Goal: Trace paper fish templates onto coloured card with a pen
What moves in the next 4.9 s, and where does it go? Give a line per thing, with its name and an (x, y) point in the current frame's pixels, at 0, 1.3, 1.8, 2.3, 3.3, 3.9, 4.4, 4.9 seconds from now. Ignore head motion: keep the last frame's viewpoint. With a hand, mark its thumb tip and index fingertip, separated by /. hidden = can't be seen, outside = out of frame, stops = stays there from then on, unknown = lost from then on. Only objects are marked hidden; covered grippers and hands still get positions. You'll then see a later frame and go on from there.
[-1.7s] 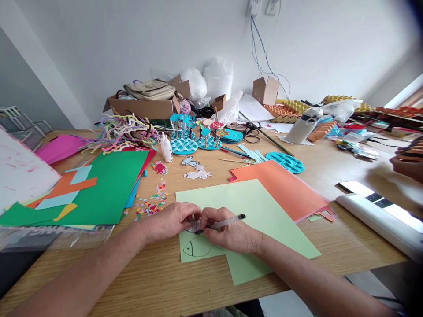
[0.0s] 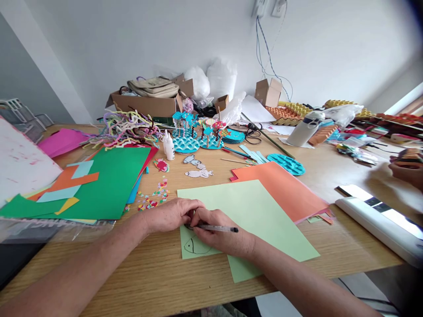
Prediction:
clear pen with black ends: (215, 228) (230, 235) (245, 229) (224, 235) (225, 239) (225, 240) (230, 239) (232, 238)
striped white paper fish template: (190, 222) (197, 224) (201, 223) (197, 224) (197, 224) (198, 223) (200, 224) (202, 224)
left hand: (188, 221)/(203, 222) (193, 215)/(199, 217) (198, 225)/(201, 232) (198, 226)/(200, 232) (200, 226)/(200, 233) (200, 226)/(200, 232) (198, 227)/(200, 233) (196, 226)/(200, 235)
right hand: (198, 229)/(195, 230) (213, 219)/(209, 224) (220, 224)/(217, 225) (210, 235)/(203, 235) (211, 238)/(204, 236) (213, 239)/(205, 237) (217, 240)/(210, 238) (217, 237)/(211, 236)

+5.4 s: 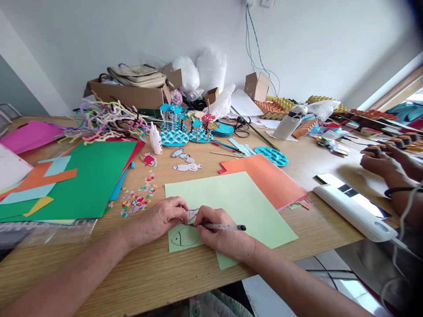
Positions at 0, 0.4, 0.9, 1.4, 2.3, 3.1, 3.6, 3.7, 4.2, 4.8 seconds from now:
clear pen with black ends: (218, 226) (219, 226) (217, 227) (215, 227) (219, 215) (222, 214) (222, 214) (222, 215) (223, 218) (228, 216)
left hand: (184, 219)/(188, 228) (184, 219)/(188, 227) (184, 219)/(188, 227) (185, 219)/(188, 225) (181, 218)/(188, 225) (180, 218)/(197, 219) (181, 218)/(198, 219) stops
right hand: (204, 228)/(198, 228) (205, 228)/(199, 227) (203, 227)/(198, 227) (201, 226)/(197, 227) (206, 219)/(202, 219) (208, 218)/(204, 218) (208, 217)/(205, 218) (208, 217)/(205, 218) (209, 218)/(206, 218) (214, 218)/(212, 219)

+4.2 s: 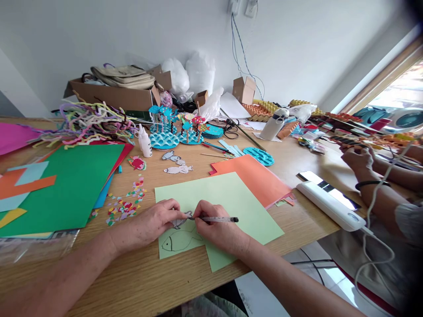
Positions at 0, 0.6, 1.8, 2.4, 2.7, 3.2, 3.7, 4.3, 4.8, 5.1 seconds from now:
clear pen with black ends: (213, 219) (219, 217) (214, 213) (215, 211) (215, 210) (213, 209) (209, 210) (208, 210) (203, 209) (198, 209)
right hand: (200, 220)/(197, 221) (205, 220)/(203, 221) (201, 216)/(199, 217) (203, 214)/(200, 214) (203, 214)/(200, 214) (202, 213)/(199, 212) (197, 214)/(195, 214) (197, 215)/(195, 214) (194, 214)/(191, 214) (188, 215)/(186, 214)

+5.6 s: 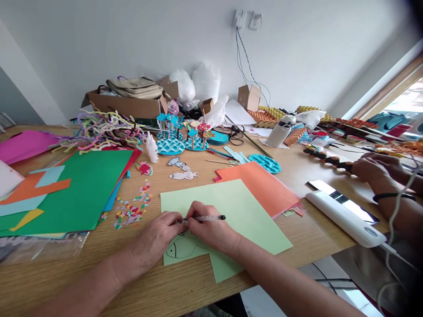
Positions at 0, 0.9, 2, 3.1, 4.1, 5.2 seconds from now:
clear pen with black ends: (204, 218) (205, 217) (203, 219) (207, 207) (203, 210) (195, 212)
left hand: (182, 227)/(191, 230) (179, 228)/(194, 228) (166, 235)/(192, 228) (162, 247)/(187, 230) (164, 249)/(185, 230) (165, 250)/(183, 231)
right hand: (193, 222)/(189, 222) (194, 219)/(191, 220) (189, 215)/(185, 213) (195, 214)/(190, 215) (192, 217)/(187, 218) (185, 219)/(180, 220)

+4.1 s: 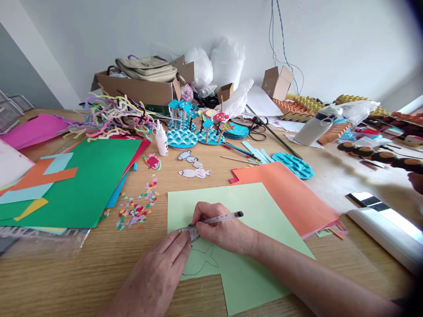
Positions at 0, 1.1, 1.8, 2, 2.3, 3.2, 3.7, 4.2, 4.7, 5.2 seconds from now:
clear pen with black ends: (215, 220) (206, 222) (195, 219) (211, 218) (218, 241) (210, 241) (209, 241) (211, 240) (218, 239) (207, 261)
striped white paper fish template: (190, 233) (184, 233) (180, 233) (184, 233) (187, 234) (183, 239) (182, 240) (183, 239) (183, 237) (179, 236)
left hand: (168, 260)/(192, 239) (168, 261)/(191, 240) (173, 260)/(193, 241) (171, 256)/(192, 239) (175, 251)/(192, 241) (175, 279)/(198, 251) (156, 236)/(176, 240) (174, 221)/(186, 234) (184, 229)/(189, 241) (180, 230)/(183, 241)
right hand: (202, 227)/(197, 228) (193, 229)/(188, 230) (183, 233)/(179, 233) (193, 222)/(187, 222) (201, 229)/(195, 228) (195, 229)/(188, 229) (194, 228)/(188, 229) (197, 226)/(192, 229) (201, 226)/(198, 227) (186, 248)/(181, 247)

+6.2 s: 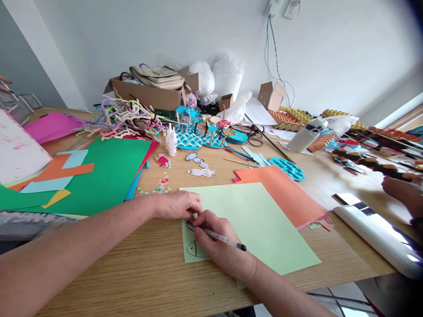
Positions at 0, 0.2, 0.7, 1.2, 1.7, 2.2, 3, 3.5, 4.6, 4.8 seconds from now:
clear pen with black ends: (217, 236) (217, 236) (218, 238) (224, 236) (239, 231) (230, 229) (224, 232) (259, 228) (226, 235) (223, 237)
striped white paper fish template: (192, 225) (192, 225) (191, 225) (193, 225) (201, 225) (204, 226) (210, 228) (208, 162) (200, 167) (200, 167)
left hand: (192, 220)/(193, 228) (192, 221)/(193, 228) (192, 220)/(195, 229) (191, 221)/(199, 228) (192, 220)/(200, 224) (193, 222)/(204, 217) (191, 229)/(201, 226) (199, 165)/(203, 162) (173, 243)/(191, 244) (176, 241)/(191, 243)
right hand: (199, 230)/(196, 230) (200, 229)/(195, 230) (200, 232)/(197, 232) (203, 231)/(201, 232) (221, 219)/(214, 214) (225, 225)/(214, 213) (225, 229)/(212, 217) (242, 211)/(237, 207) (211, 229)/(207, 230) (209, 230)/(204, 231)

